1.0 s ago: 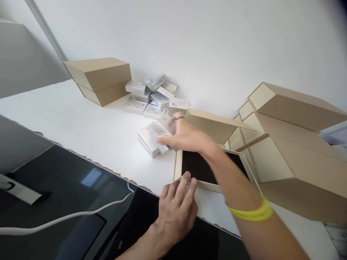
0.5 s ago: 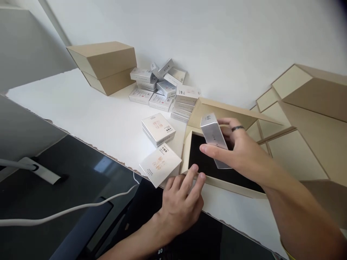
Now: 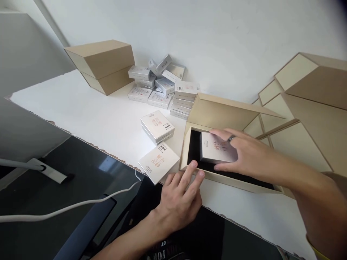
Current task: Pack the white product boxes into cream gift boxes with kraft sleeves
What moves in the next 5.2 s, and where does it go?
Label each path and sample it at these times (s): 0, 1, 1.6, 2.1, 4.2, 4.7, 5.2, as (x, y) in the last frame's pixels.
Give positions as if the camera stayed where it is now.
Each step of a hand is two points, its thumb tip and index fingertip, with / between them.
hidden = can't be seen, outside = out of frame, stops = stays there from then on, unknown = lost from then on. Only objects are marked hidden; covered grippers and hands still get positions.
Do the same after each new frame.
white product box: (218, 148) (203, 158) (203, 158) hidden hidden hidden hidden
white product box: (159, 162) (159, 162) (155, 169) (208, 166) (207, 163) stops
white product box: (157, 125) (157, 125) (157, 125) (157, 125) (249, 171) (256, 178) (256, 178)
white product box: (157, 134) (157, 134) (157, 134) (157, 134) (157, 134) (157, 134) (145, 140)
left hand: (194, 189)/(203, 173) (195, 187)/(198, 178) (197, 192)/(198, 186) unknown
right hand: (214, 162)/(210, 132) (210, 171)/(206, 139) (164, 177)/(149, 164) (207, 186)/(192, 157) (237, 177)/(223, 161) (205, 142)/(208, 149) (147, 148)/(136, 130)

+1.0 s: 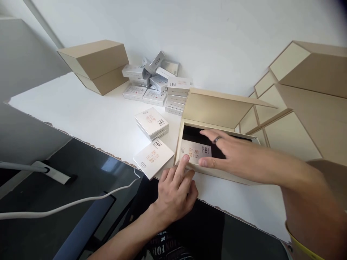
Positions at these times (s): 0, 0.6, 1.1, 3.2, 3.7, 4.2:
white product box: (153, 157) (149, 165) (195, 157) (200, 157) stops
white product box: (152, 121) (152, 121) (152, 121) (240, 162) (240, 166) (240, 166)
white product box: (152, 130) (152, 130) (152, 130) (152, 130) (152, 130) (139, 137)
left hand: (189, 180)/(192, 172) (192, 185)/(193, 180) unknown
right hand: (203, 163)/(200, 133) (159, 172)/(144, 160) (192, 176)/(179, 149) (229, 169)/(217, 154) (195, 135)/(200, 143) (141, 145)/(130, 127)

